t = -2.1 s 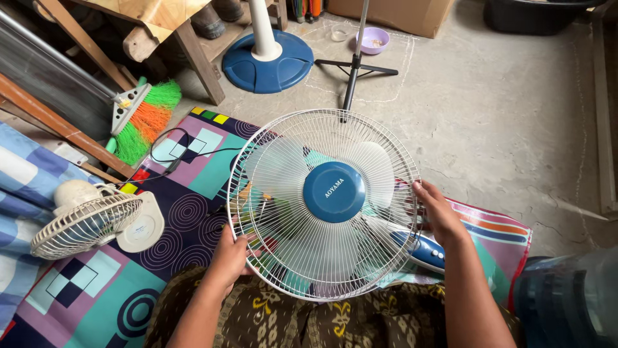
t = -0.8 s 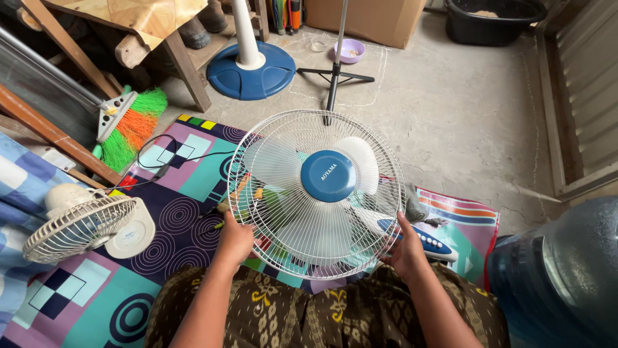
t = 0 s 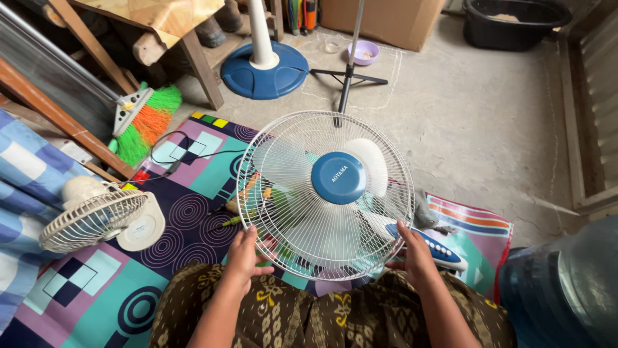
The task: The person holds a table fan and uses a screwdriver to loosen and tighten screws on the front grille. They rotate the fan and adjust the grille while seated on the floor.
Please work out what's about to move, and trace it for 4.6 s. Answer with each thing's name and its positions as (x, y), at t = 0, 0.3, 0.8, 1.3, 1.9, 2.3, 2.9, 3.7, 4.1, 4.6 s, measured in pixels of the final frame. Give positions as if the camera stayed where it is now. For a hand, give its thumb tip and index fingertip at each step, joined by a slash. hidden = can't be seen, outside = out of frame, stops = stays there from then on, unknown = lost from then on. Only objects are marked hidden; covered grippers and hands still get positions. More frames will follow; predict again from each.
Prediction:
left hand: (253, 228)/(257, 230) (274, 251)/(271, 250) (278, 258)/(277, 258) (278, 260)/(277, 264) (250, 222)/(253, 239) (244, 161)/(240, 153) (243, 161)/(239, 152) (242, 152)/(243, 153) (244, 150)/(245, 153) (246, 157)/(240, 150)
right hand: (402, 222)/(395, 229) (401, 220)/(396, 228) (400, 221)/(399, 225) (396, 221)/(410, 212) (395, 223)/(409, 214) (395, 223)/(407, 213) (393, 221)/(405, 208) (399, 210)/(401, 204) stops

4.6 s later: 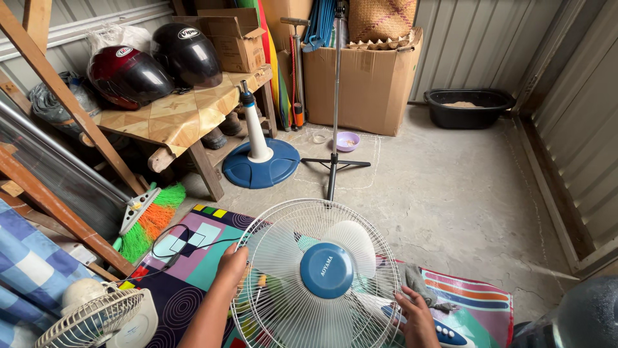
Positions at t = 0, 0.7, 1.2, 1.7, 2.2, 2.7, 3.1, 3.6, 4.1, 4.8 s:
left hand: (245, 250)/(240, 243) (244, 266)/(229, 252) (241, 261)/(228, 254) (242, 264)/(241, 253) (244, 264)/(234, 248) (245, 260)/(242, 245) (245, 259)/(234, 247) (245, 258)/(233, 248) (247, 253)/(235, 244) (242, 260)/(231, 250)
right hand: (398, 296)/(401, 288) (402, 294)/(401, 287) (401, 294)/(399, 290) (398, 293)/(399, 288) (398, 295)/(398, 290) (398, 289)/(404, 281) (397, 289)/(402, 283) (392, 288)/(403, 276) (401, 277)/(400, 269) (400, 275)/(397, 270)

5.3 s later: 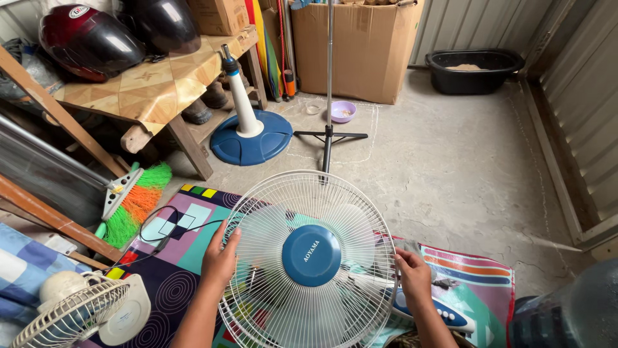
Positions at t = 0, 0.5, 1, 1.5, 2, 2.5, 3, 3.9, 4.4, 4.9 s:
left hand: (238, 230)/(226, 220) (235, 234)/(223, 225) (234, 234)/(221, 238) (221, 246)/(225, 241) (219, 251)/(218, 245) (213, 254)/(216, 251) (211, 274)/(217, 264) (267, 342)/(255, 346) outside (342, 347)/outside
right hand: (397, 256)/(394, 249) (396, 257)/(392, 250) (398, 253)/(392, 248) (399, 253)/(395, 250) (400, 252)/(396, 251) (400, 250)/(397, 253) (401, 248)/(399, 252) (402, 244)/(398, 251) (392, 240)/(393, 246) (391, 242)/(392, 246)

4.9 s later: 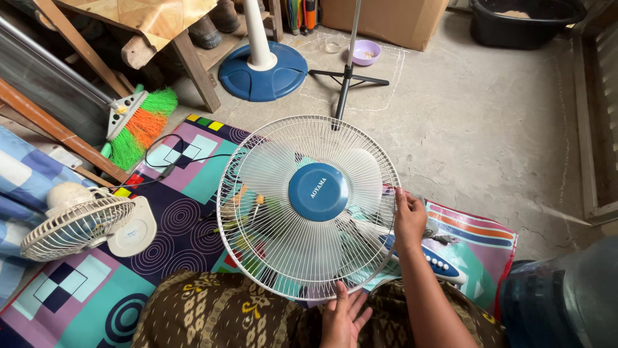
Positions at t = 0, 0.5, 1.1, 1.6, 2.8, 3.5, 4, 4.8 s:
left hand: (339, 281)/(346, 288) (341, 283)/(352, 286) (352, 285)/(362, 284) (250, 204)/(220, 181) (226, 189)/(222, 183) (223, 193)/(223, 187) (225, 194)/(224, 191) (225, 188)/(228, 189)
right hand: (400, 191)/(399, 195) (406, 197)/(400, 198) (403, 208)/(401, 199) (405, 212)/(401, 199) (401, 212)/(400, 196) stops

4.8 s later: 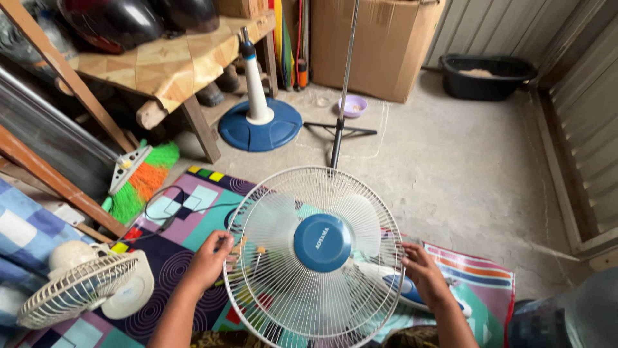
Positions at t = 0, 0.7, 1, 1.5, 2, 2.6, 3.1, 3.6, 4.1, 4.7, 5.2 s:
screwdriver with black and yellow handle: (261, 250) (261, 250) (261, 250) (261, 250) (261, 250) (258, 246) (205, 228) (267, 186) (396, 216) (432, 233) (427, 249)
left hand: (232, 240)/(234, 240) (231, 239)/(235, 236) (228, 245)/(230, 236) (222, 239)/(224, 238) (263, 277)/(262, 269) (255, 281)/(252, 277) (214, 265)/(218, 263) (283, 246)/(289, 241) (375, 269)/(372, 270) (376, 274)/(374, 262) (271, 216)/(251, 200)
right hand: (404, 259)/(401, 246) (402, 259)/(400, 245) (405, 259)/(404, 246) (404, 256)/(405, 245) (402, 252)/(404, 242) (399, 253)/(401, 244) (398, 252)/(401, 242) (398, 251)/(404, 241) (397, 251)/(402, 236) (422, 249)/(423, 236) (404, 255)/(411, 256)

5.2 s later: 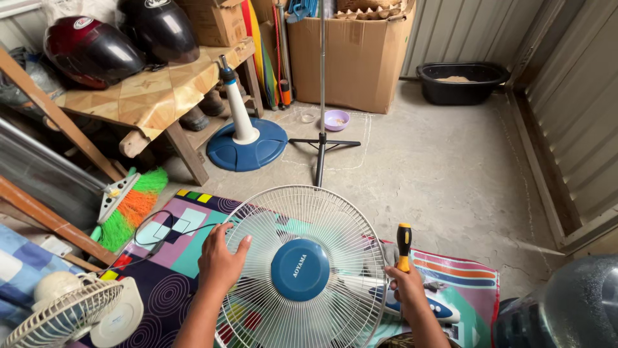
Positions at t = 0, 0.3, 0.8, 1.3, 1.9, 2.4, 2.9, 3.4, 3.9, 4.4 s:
white wire-grille fan head with blue AOYAMA cap: (299, 273) (297, 278) (297, 279) (296, 284) (295, 282) (297, 282) (298, 282) (297, 283) (298, 287) (298, 290)
screwdriver with black and yellow handle: (404, 263) (395, 268) (405, 271) (395, 273) (389, 276) (390, 274) (388, 273) (387, 271) hidden hidden
left hand: (249, 240)/(230, 226) (248, 242)/(225, 229) (249, 240)/(225, 226) (247, 245)/(224, 231) (248, 245)/(222, 231) (249, 245)/(224, 233) (249, 248)/(222, 239) (247, 250)/(220, 243) (237, 248)/(213, 261) (237, 249)/(213, 263)
right hand: (386, 269)/(394, 270) (387, 273)/(389, 276) (403, 280)/(400, 281) (397, 277)/(398, 266) (384, 280)/(387, 285) (386, 276)/(389, 285) (386, 272)/(387, 286) (385, 270)/(387, 292) (386, 265)/(392, 298) (385, 267)/(393, 304)

